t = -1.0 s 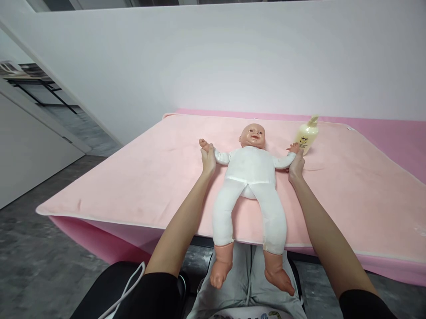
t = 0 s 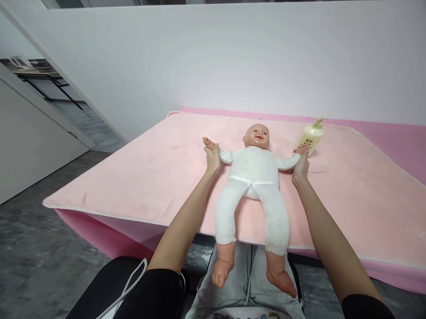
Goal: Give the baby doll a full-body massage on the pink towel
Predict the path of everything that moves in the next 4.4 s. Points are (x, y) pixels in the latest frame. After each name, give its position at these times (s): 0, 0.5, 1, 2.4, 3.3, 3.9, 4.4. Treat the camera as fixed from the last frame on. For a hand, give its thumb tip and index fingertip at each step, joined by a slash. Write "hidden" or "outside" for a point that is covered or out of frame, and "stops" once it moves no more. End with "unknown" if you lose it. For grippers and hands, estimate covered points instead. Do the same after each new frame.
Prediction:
left hand: (216, 143)/(213, 145) (215, 142)/(213, 146) (216, 142)/(215, 146) (205, 137)/(211, 141) (223, 140)/(213, 134) (225, 142)/(216, 142) unknown

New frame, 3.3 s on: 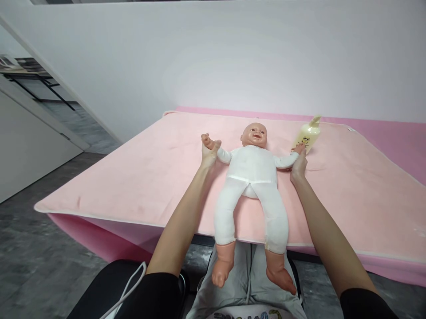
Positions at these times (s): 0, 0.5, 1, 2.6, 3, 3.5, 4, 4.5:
right hand: (305, 149)/(292, 150) (305, 149)/(292, 150) (306, 148)/(292, 150) (300, 148)/(302, 149) stops

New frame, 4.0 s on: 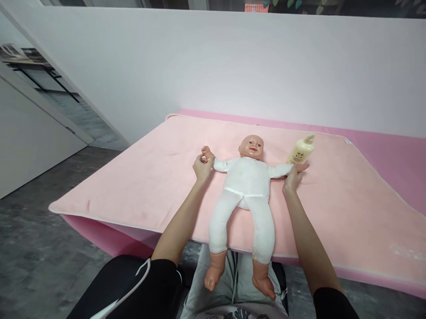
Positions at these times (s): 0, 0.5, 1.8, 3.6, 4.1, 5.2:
right hand: (296, 164)/(299, 164) (296, 165)/(298, 164) (291, 166)/(290, 165) stops

